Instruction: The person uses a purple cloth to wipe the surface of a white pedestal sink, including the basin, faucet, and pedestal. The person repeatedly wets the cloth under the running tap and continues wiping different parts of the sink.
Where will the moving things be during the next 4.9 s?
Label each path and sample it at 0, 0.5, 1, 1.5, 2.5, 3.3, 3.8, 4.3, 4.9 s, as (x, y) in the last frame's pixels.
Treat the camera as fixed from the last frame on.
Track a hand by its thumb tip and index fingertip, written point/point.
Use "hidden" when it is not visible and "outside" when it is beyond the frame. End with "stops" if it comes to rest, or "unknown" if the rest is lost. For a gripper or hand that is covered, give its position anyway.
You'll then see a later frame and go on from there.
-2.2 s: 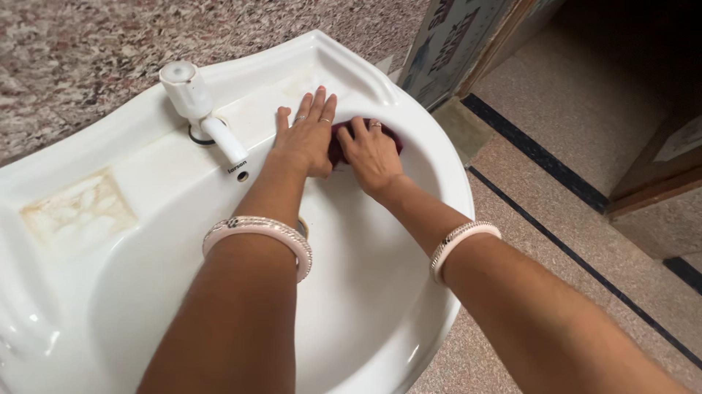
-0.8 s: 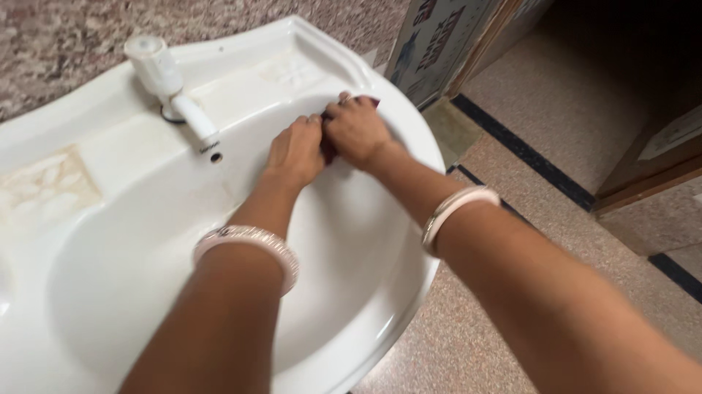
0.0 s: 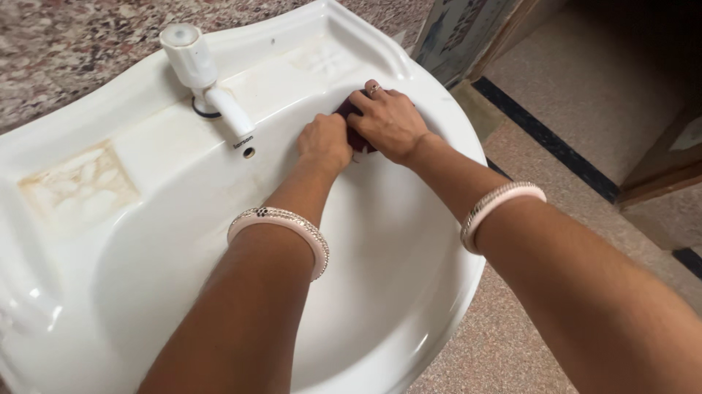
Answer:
purple cloth: (355, 124) (394, 149) (392, 152) (345, 153) (358, 165) (331, 233) (327, 176) (384, 163) (332, 244)
left hand: (348, 150)/(340, 138) (393, 158)/(387, 148) (391, 180)/(383, 174) (329, 172)/(332, 161) (337, 179)/(342, 159) (313, 232)/(309, 204) (317, 182)/(321, 162) (357, 176)/(362, 152) (313, 236)/(317, 216)
right hand: (368, 134)/(366, 126) (407, 164)/(405, 150) (405, 181)/(403, 160) (338, 186)/(343, 151) (347, 184)/(356, 160) (337, 227)/(328, 228) (334, 179)/(328, 164) (366, 188)/(368, 147) (344, 243)/(339, 237)

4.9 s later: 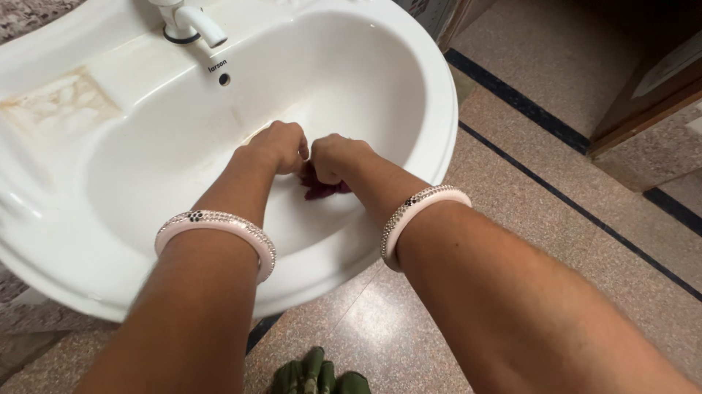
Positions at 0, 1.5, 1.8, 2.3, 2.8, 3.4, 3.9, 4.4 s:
purple cloth: (321, 183) (312, 169) (341, 151) (311, 169) (311, 181) (353, 151) (289, 194) (321, 163)
left hand: (302, 174)/(304, 158) (289, 164)/(296, 136) (315, 156)/(315, 136) (284, 157)/(288, 144) (298, 156)/(303, 140) (334, 143)/(333, 126) (272, 166)/(273, 156) (286, 166)/(287, 150)
right hand: (332, 181)/(327, 178) (312, 179)/(313, 175) (327, 166)/(348, 155) (313, 172)/(311, 162) (328, 185)/(320, 175) (358, 148)/(359, 140) (292, 191)/(291, 184) (333, 161)/(327, 160)

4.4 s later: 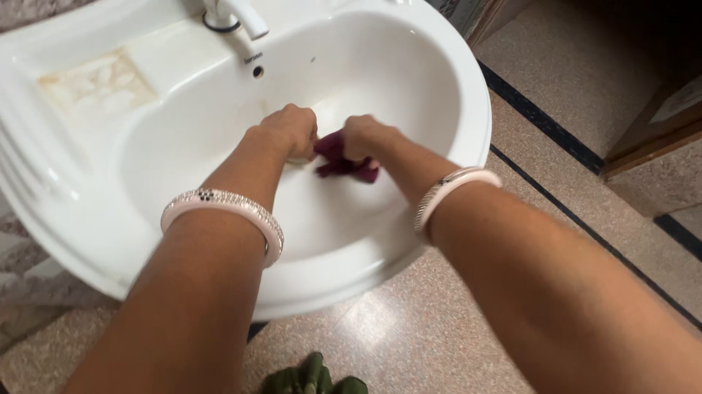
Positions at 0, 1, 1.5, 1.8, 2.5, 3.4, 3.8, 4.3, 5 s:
purple cloth: (343, 158) (326, 148) (351, 144) (353, 138) (345, 127) (323, 165) (300, 199) (264, 217) (225, 230)
left hand: (311, 157)/(313, 141) (307, 142)/(310, 129) (333, 140)/(332, 131) (340, 136)/(334, 125) (341, 126)/(339, 112) (300, 167)/(296, 148) (276, 183)/(272, 170) (252, 188)/(254, 168) (212, 193)/(223, 166)
right hand: (356, 158)/(349, 156) (330, 130)/(321, 131) (352, 141)/(356, 135) (369, 128)/(366, 125) (358, 112)/(352, 98) (325, 166)/(331, 163) (298, 200)/(291, 181) (260, 221)/(259, 206) (233, 236)/(221, 220)

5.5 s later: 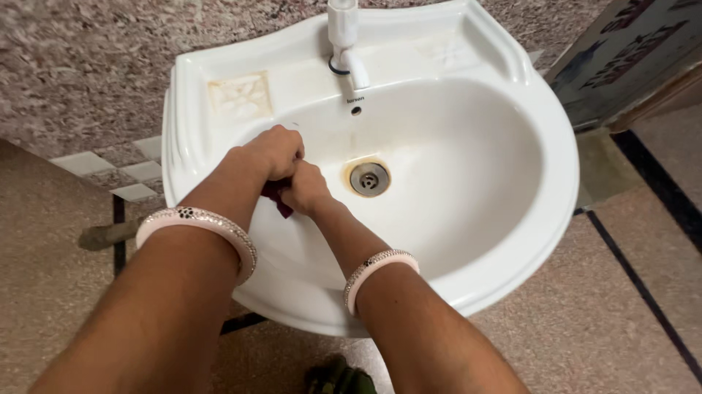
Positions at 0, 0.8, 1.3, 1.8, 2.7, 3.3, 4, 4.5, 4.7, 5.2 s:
purple cloth: (279, 195) (279, 187) (284, 165) (328, 129) (390, 111) (349, 98) (359, 100) (398, 106) (396, 78) (381, 112)
left hand: (288, 169)/(298, 161) (302, 163)/(310, 152) (305, 149)/(300, 145) (296, 142)/(301, 136) (316, 102)/(331, 94) (384, 35)/(368, 5) (370, 45)/(376, 36) (380, 45)/(377, 30) (382, 29)/(380, 27) (367, 56)/(341, 16)
right hand: (279, 195)/(283, 188) (277, 167)/(288, 166) (289, 144)/(302, 152) (314, 131)/(326, 133) (410, 100)/(414, 103) (358, 90)/(366, 75) (369, 53)/(371, 84) (420, 94)/(411, 129) (394, 70)/(404, 72) (385, 66)/(386, 97)

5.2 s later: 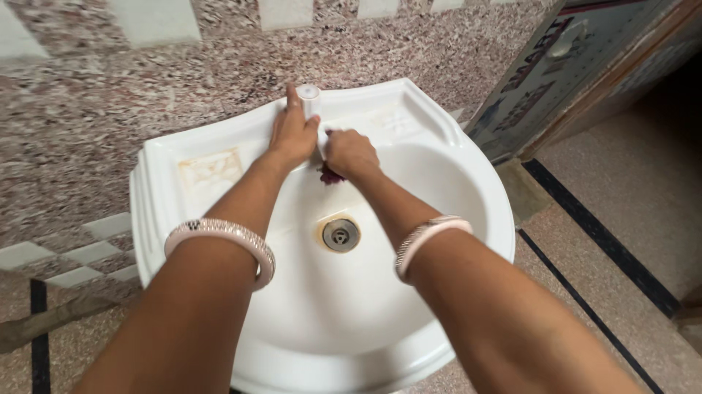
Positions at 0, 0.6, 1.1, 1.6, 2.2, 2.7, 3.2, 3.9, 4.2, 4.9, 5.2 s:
purple cloth: (333, 169) (280, 207) (209, 209) (180, 170) (186, 180) (206, 190) (216, 194) (279, 309) (280, 291) (300, 276) (275, 279)
left hand: (315, 120)/(286, 86) (261, 181)/(258, 166) (191, 198)/(208, 169) (199, 165)/(204, 144) (185, 210)/(192, 153) (185, 176)/(203, 148) (202, 179)/(206, 165) (276, 295)/(273, 266) (258, 283)/(265, 256) (293, 257)/(292, 234) (285, 251)/(284, 232)
right hand: (333, 130)/(336, 155) (284, 156)/(298, 171) (207, 211)/(202, 197) (181, 194)/(196, 157) (186, 209)/(218, 171) (188, 190)/(209, 145) (199, 204)/(223, 164) (264, 318)/(301, 302) (275, 297)/(290, 297) (294, 279)/(315, 286) (266, 276)/(287, 281)

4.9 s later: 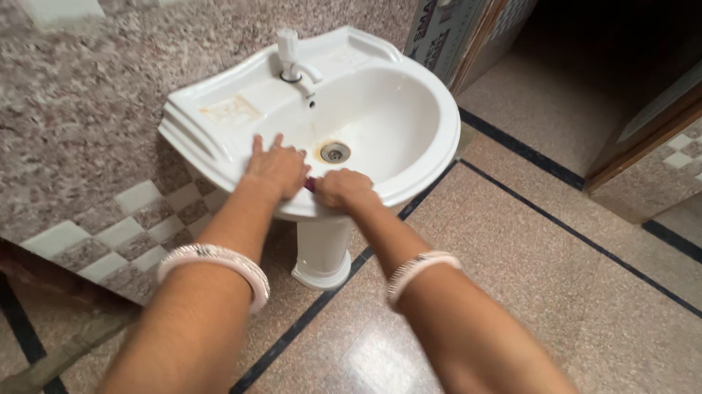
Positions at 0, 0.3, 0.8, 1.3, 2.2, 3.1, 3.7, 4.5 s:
purple cloth: (316, 185) (298, 190) (314, 191) (328, 142) (289, 213) (273, 195) (217, 175) (201, 162)
left hand: (307, 169)/(299, 159) (300, 168)/(292, 161) (307, 163)/(293, 156) (307, 121)/(299, 93) (266, 128)/(229, 102) (256, 151)/(222, 123) (173, 132)/(147, 116) (136, 118)/(167, 108)
right hand: (314, 184)/(329, 194) (292, 184)/(306, 195) (298, 172)/(304, 183) (313, 143)/(316, 141) (295, 220)/(282, 192) (279, 223)/(269, 191) (230, 205)/(200, 181) (206, 170)/(181, 145)

